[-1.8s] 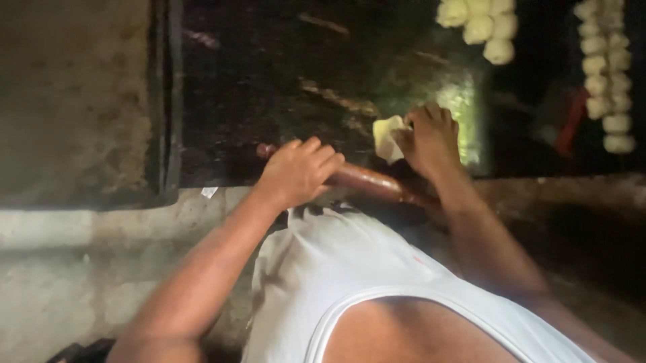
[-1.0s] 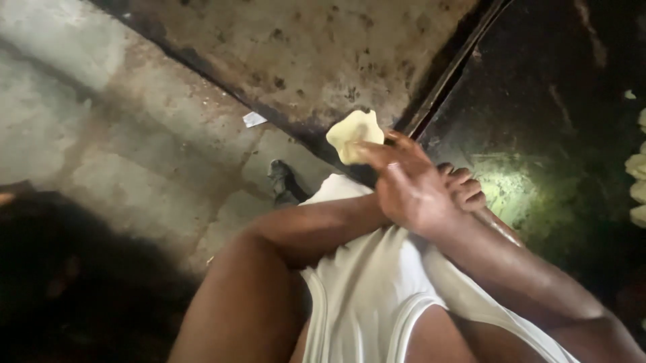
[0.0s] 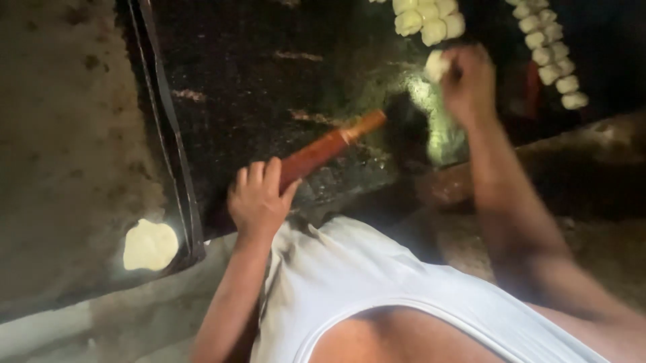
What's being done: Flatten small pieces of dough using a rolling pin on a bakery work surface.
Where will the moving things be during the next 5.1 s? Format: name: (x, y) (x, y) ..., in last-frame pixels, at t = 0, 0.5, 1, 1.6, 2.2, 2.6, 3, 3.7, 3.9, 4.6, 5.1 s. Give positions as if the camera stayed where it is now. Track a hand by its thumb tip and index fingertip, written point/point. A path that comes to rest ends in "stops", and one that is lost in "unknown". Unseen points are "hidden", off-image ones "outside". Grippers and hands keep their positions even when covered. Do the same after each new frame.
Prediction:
wooden rolling pin: (301, 163) (302, 130) (357, 133) (308, 202) (328, 190) (298, 192) (280, 143) (350, 116) (349, 149) (296, 193) (303, 194)
pale dough piece: (438, 66) (378, 146) (378, 146) (364, 160) (142, 198) stops
pale dough piece: hidden hidden hidden hidden hidden (401, 31) (367, 139) (376, 132) (376, 132) (249, 149) (127, 148)
left hand: (297, 184)/(276, 161) (300, 158)/(275, 140) (342, 143)/(325, 126) (301, 217)/(297, 186) (315, 191)/(310, 172) (290, 213)/(275, 182) (281, 166)/(252, 154) (339, 118)/(321, 104) (341, 153)/(325, 126) (285, 205)/(277, 185) (284, 200)/(285, 188)
right hand: (444, 75)/(444, 66) (376, 189)/(371, 156) (427, 96)/(427, 89) (369, 155)/(369, 143) (243, 150)/(229, 158) (414, 50)/(405, 37) (364, 160)/(358, 127) (416, 75)/(417, 77) (419, 119)/(420, 110) (270, 129)/(262, 122) (198, 112)/(189, 119)

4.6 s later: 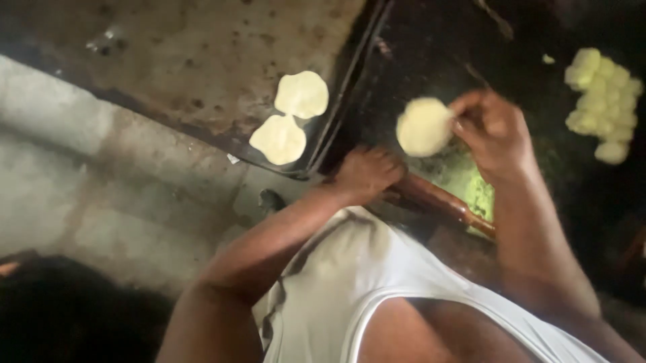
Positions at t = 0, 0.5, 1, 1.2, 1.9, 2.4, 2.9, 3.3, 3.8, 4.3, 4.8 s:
wooden rolling pin: (414, 189) (420, 194) (427, 185) (439, 148) (494, 182) (462, 196) (412, 190) (407, 190) (427, 187) (444, 138) (493, 190)
pale dough piece: (424, 127) (325, 51) stops
pale dough piece: hidden hidden (600, 116) (523, 175) (492, 192) (492, 192) (421, 139) (337, 9) (349, 4) stops
pale dough piece: hidden hidden hidden hidden hidden hidden hidden hidden (595, 110) (518, 191) (524, 192)
left hand: (394, 191)/(404, 171) (397, 187)/(406, 178) (401, 191)/(411, 157) (420, 165)/(413, 138) (475, 183)/(471, 152) (448, 207)/(468, 177) (395, 193)/(401, 170) (390, 181)/(399, 171) (407, 200)/(413, 164) (427, 158)/(415, 134) (475, 186)/(477, 153)
right hand: (457, 125)/(459, 114) (409, 67)/(396, 67) (594, 137)/(604, 118) (536, 184)/(552, 161) (567, 193)/(566, 196) (527, 202)/(529, 199) (447, 117)/(449, 101) (371, 21)/(362, 15) (583, 130)/(595, 101) (501, 214)/(523, 176) (563, 214)/(562, 209)

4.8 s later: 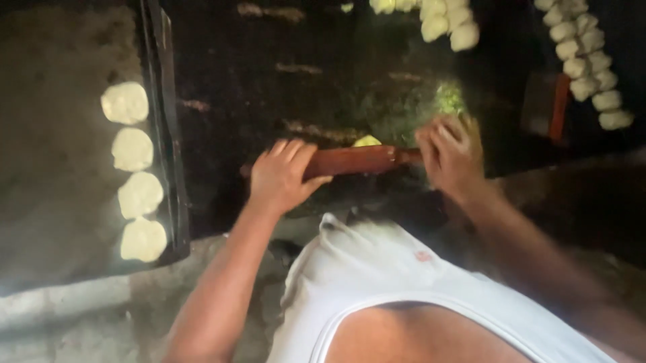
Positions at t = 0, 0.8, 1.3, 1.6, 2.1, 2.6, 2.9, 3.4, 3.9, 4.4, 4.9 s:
wooden rolling pin: (338, 161) (296, 205) (264, 205) (277, 199) (269, 192) (273, 133) (311, 143) (334, 160) (298, 200) (269, 193) (266, 192)
pale dough piece: (367, 144) (353, 159) (208, 98) (118, 60) stops
pale dough piece: hidden hidden hidden hidden (381, 1) (356, 132) (356, 138) (356, 138) (370, 139) (130, 42) (120, 28)
left hand: (322, 168)/(303, 141) (283, 221)/(281, 187) (249, 216)/(245, 201) (259, 210)/(257, 196) (262, 212)/(243, 182) (271, 162)/(242, 147) (297, 157)/(274, 134) (323, 167)/(307, 136) (282, 218)/(275, 187) (257, 212)/(245, 187) (250, 214)/(244, 190)
right hand: (409, 141)/(410, 136) (361, 152)/(361, 139) (131, 56)/(129, 51) (185, 56)/(175, 58) (393, 9)/(385, 3) (351, 168)/(347, 130) (382, 152)/(383, 140) (403, 126)/(407, 122) (378, 120)/(383, 122) (134, 15)/(125, 4) (219, 21)/(214, 24)

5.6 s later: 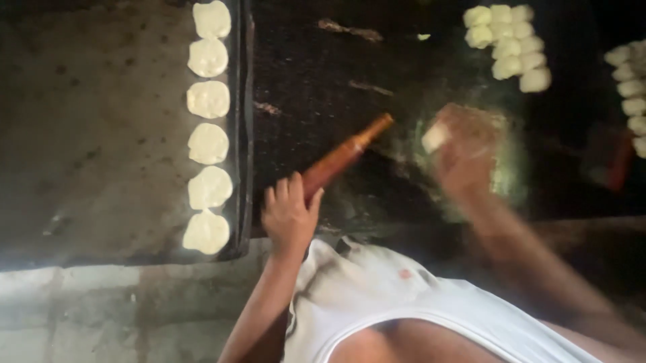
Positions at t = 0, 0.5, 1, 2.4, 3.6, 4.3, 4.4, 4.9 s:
wooden rolling pin: (325, 169) (349, 147) (393, 156) hidden (337, 165) (394, 168) (389, 206) (344, 230)
pale dough piece: (436, 137) (406, 173) (159, 238) stops
left hand: (323, 191)/(300, 172) (340, 168)/(321, 149) (380, 157)/(365, 131) (397, 217)/(406, 197) (331, 184)/(309, 168) (377, 164)/(362, 146) (380, 213)/(369, 180) (335, 244)/(335, 213)
right hand: (446, 137)/(445, 116) (421, 209)/(420, 185) (474, 132)/(473, 123) (315, 174)/(300, 174) (406, 230)/(412, 189) (472, 127)/(477, 132) (465, 180)/(469, 182) (420, 187)/(419, 177)

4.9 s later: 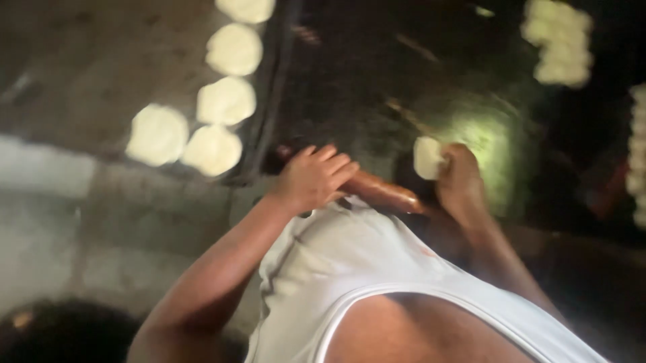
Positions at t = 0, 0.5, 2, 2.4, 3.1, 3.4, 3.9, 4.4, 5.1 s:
wooden rolling pin: (361, 185) (355, 171) (365, 121) (381, 115) (415, 158) (395, 179) (364, 168) (366, 169) (375, 109)
pale dough piece: (428, 158) (160, 55) (179, 82) stops
pale dough piece: hidden hidden (435, 155) (444, 157) (450, 143) (434, 153) (250, 60) (194, 29) (194, 29)
left hand: (346, 196)/(358, 164) (334, 170)/(341, 150) (354, 145)/(333, 121) (368, 135)/(353, 112) (402, 174)/(407, 138) (373, 187)/(388, 154) (339, 166)/(345, 152) (343, 171)/(349, 158) (359, 137)/(343, 108)
right hand: (444, 162)/(447, 151) (197, 73)/(182, 73) (440, 162)/(453, 136) (426, 189)/(439, 155) (482, 157)/(484, 153) (437, 150)/(446, 135) (261, 32)/(255, 18) outside (513, 111)/(522, 102)

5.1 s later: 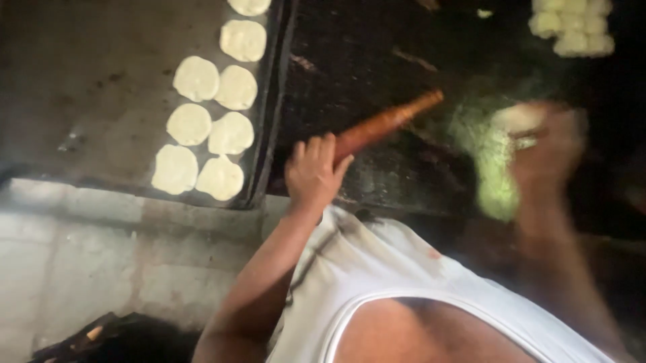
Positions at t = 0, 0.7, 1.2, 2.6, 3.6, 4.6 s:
wooden rolling pin: (363, 134) (429, 162) (430, 168) (357, 177) (372, 121) (430, 167)
pale dough piece: (518, 119) (204, 37) stops
left hand: (351, 161)/(332, 136) (409, 171)/(401, 140) (417, 179)/(418, 144) (336, 182)/(339, 167) (359, 147)/(340, 125) (407, 181)/(419, 148)
right hand: (515, 120)/(524, 110) (499, 171)/(503, 160) (507, 163)/(510, 158) (339, 28)/(329, 32) (460, 183)/(475, 144) (504, 167)/(504, 162)

